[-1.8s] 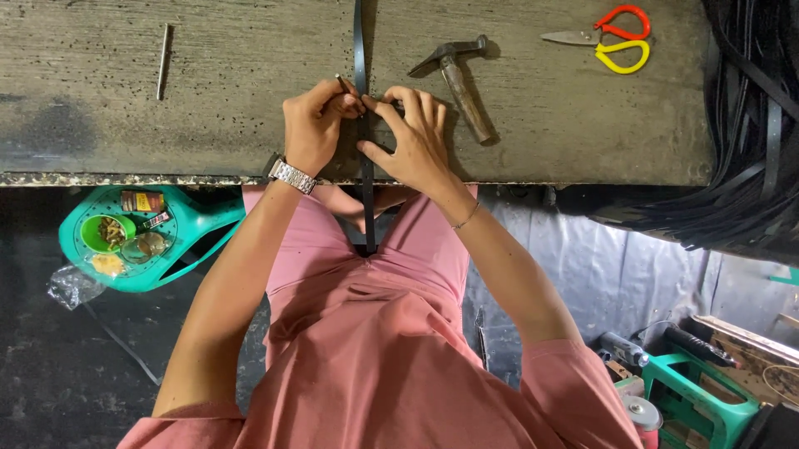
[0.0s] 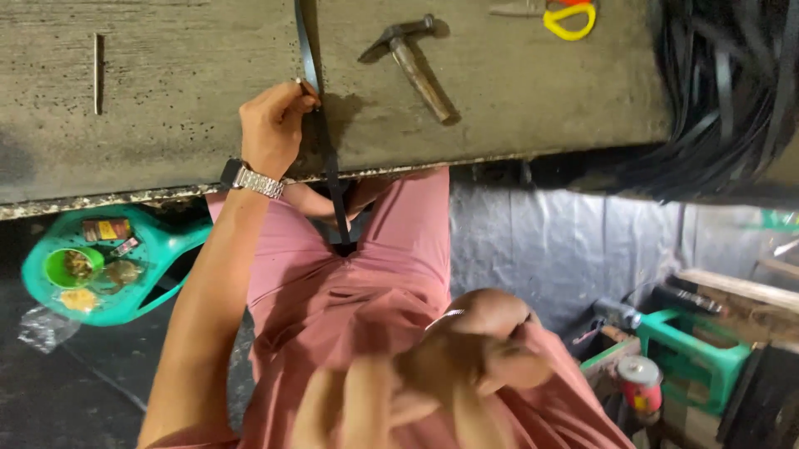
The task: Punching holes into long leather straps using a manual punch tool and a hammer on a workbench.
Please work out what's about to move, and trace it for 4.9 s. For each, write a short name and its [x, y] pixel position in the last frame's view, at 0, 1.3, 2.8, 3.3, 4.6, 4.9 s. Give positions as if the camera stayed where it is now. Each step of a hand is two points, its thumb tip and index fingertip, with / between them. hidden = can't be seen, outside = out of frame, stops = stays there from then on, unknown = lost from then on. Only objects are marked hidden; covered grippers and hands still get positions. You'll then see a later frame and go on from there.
thin metal hole punch: [306, 91] [319, 96] [303, 88] [269, 76] [301, 88] [307, 91]
left hand: [297, 98]/[313, 107] [320, 99]/[321, 103] [293, 83]/[302, 96] [273, 76]/[283, 77] [301, 89]/[309, 99] [304, 94]/[312, 106]

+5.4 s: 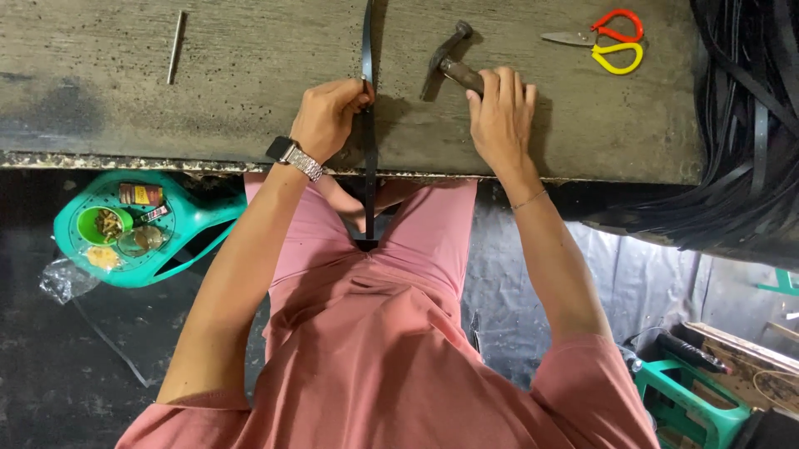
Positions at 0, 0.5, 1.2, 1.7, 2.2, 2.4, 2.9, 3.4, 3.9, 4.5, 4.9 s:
hammer with wooden handle: [462, 74] [416, 104] [511, 94] [495, 59] [473, 66] [473, 66] [473, 66] [473, 66] [473, 66] [460, 90] [401, 83]
thin metal hole punch: [365, 91] [370, 103] [371, 96] [370, 97] [358, 90] [326, 37] [352, 64] [356, 65] [364, 76] [373, 84] [368, 82]
left hand: [356, 93]/[364, 104] [368, 98]/[372, 98] [368, 98]/[370, 101] [371, 104]/[371, 99] [356, 81]/[359, 87] [332, 41]/[336, 47] [358, 61]/[355, 69] [359, 64]/[357, 69] [364, 79]/[366, 86] [369, 85]/[366, 91] [369, 82]/[364, 92]
right hand: [467, 93]/[479, 78] [424, 129]/[447, 133] [453, 118]/[460, 120] [484, 77]/[504, 69] [366, 120]/[369, 99] [366, 120]/[367, 86] [365, 126]/[372, 78] [366, 127]/[371, 78] [401, 98]/[419, 58] [434, 108]/[447, 108] [430, 103]/[430, 102]

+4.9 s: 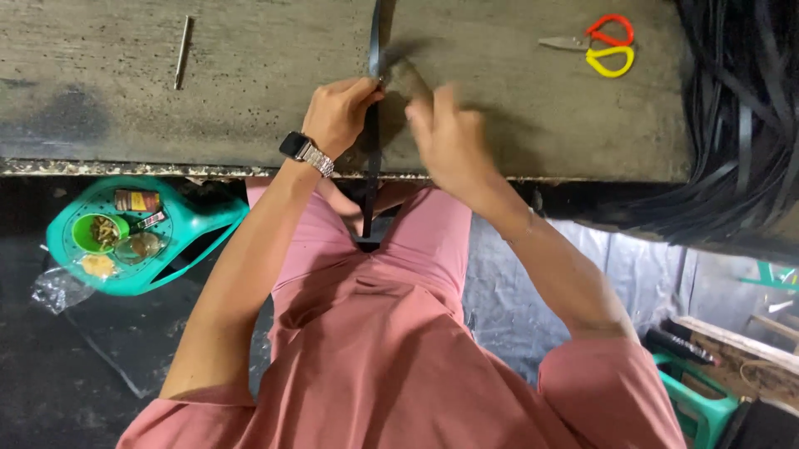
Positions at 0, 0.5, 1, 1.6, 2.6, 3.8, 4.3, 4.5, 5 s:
hammer with wooden handle: [416, 87] [431, 84] [490, 57] [490, 57] [490, 57] [459, 58] [424, 83] [485, 63] [482, 46]
thin metal hole punch: [378, 86] [375, 94] [383, 88] [358, 66] [359, 66] [377, 78] stops
left hand: [379, 86]/[374, 96] [378, 88]/[377, 96] [384, 94]/[380, 94] [360, 58]/[362, 76] [360, 68]/[364, 78] [371, 82]/[376, 87] stops
right hand: [444, 106]/[443, 106] [434, 99]/[457, 111] [403, 96]/[406, 80] [376, 113]/[380, 70] [371, 128]/[380, 80] [449, 85]/[461, 74] [423, 103]/[437, 102] [457, 91]/[467, 95] [470, 69]/[489, 45]

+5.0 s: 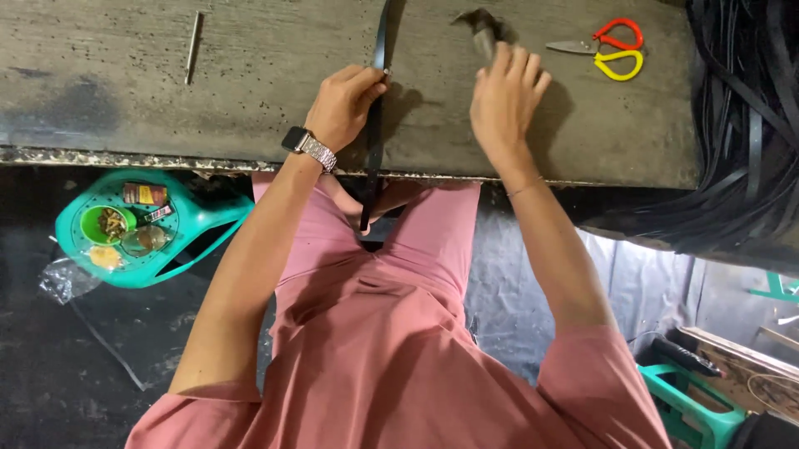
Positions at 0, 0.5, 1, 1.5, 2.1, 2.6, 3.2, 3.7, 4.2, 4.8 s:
hammer with wooden handle: [487, 47] [485, 55] [485, 55] [485, 55] [485, 55] [483, 55] [504, 58] [478, 58] [436, 74] [458, 62]
thin metal hole punch: [383, 77] [372, 55] [363, 49] [373, 54] [374, 60] [382, 72] [375, 68] [381, 74] [387, 81] [385, 80]
left hand: [381, 82]/[382, 82] [368, 61]/[374, 66] [366, 53]/[367, 61] [368, 62]/[372, 74] [369, 68]/[370, 81] [376, 77]/[378, 88] [354, 84]/[373, 84] [364, 83]/[376, 87] [366, 89]/[380, 93] [380, 83]/[375, 94]
right hand: [474, 70]/[493, 46] [377, 99]/[390, 90] [378, 108]/[382, 67] [381, 113]/[382, 76] [380, 114]/[382, 71] [474, 85]/[497, 58] [506, 80]/[507, 81] [476, 86]/[479, 102] [445, 105]/[457, 102] [437, 108]/[448, 109]

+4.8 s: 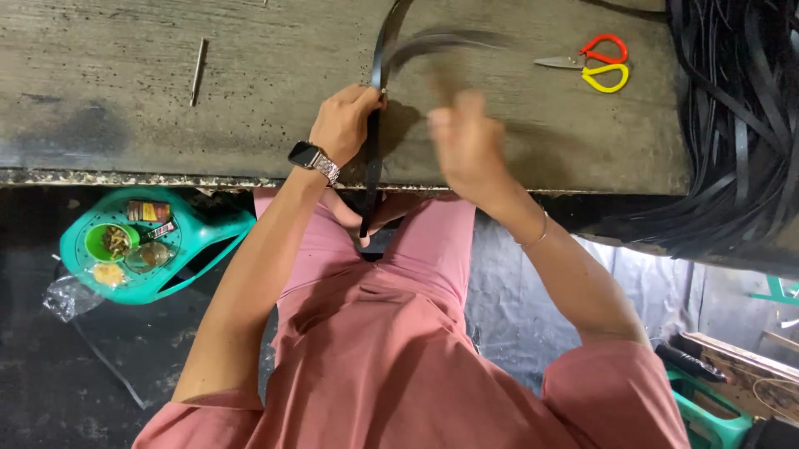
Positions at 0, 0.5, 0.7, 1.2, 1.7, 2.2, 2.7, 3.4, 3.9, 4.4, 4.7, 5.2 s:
hammer with wooden handle: [449, 80] [474, 84] [439, 91] [474, 88] stops
thin metal hole punch: [381, 97] [380, 98] [384, 98] [383, 99] [343, 64] [294, 76] [290, 86] stops
long black leather strap: [375, 137] [374, 135] [376, 136] [377, 136] [382, 125] [382, 119] [384, 127] [402, 126] [407, 125] [411, 128] [408, 129] [354, 94]
left hand: [377, 99]/[372, 110] [378, 103]/[371, 109] [379, 102]/[371, 109] [385, 104]/[379, 106] [344, 66]/[355, 77] [293, 75]/[281, 58] [368, 146]/[370, 140] [381, 153]/[390, 146] [387, 162]/[392, 156] [385, 180]/[396, 173] [396, 188]/[398, 176] [320, 71]/[354, 77]
right hand: [431, 123]/[442, 124] [454, 121]/[458, 126] [438, 120]/[451, 124] [418, 121]/[418, 94] [378, 117]/[387, 111] [384, 126]/[385, 95] [379, 119]/[386, 111] [404, 107]/[404, 106] [411, 102]/[413, 98] [417, 94]/[421, 94] [414, 92]/[410, 91] [408, 156]/[396, 160]

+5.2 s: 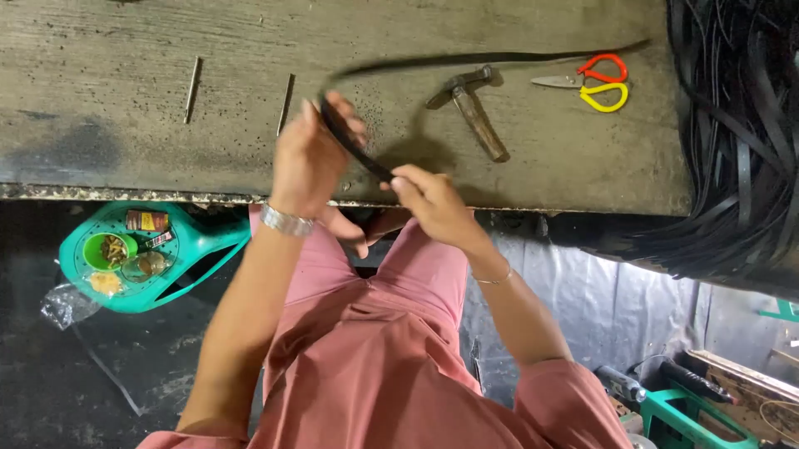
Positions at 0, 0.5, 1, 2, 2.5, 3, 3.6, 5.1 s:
long black leather strap: [340, 125] outside outside hidden hidden hidden hidden hidden
long black leather strap: hidden hidden hidden hidden hidden [606, 144] [408, 95] [356, 117]
left hand: [309, 98]/[344, 103] outside outside [712, 413]/[700, 401] [631, 254]/[631, 257] [541, 209]/[528, 220] [380, 199]/[392, 216] [364, 210]/[380, 233]
right hand: [399, 180]/[387, 184] [559, 19]/[569, 56] outside [738, 229]/[763, 225] [738, 215]/[746, 219] [565, 174]/[561, 179] [413, 73]/[411, 85] [339, 85]/[338, 38]

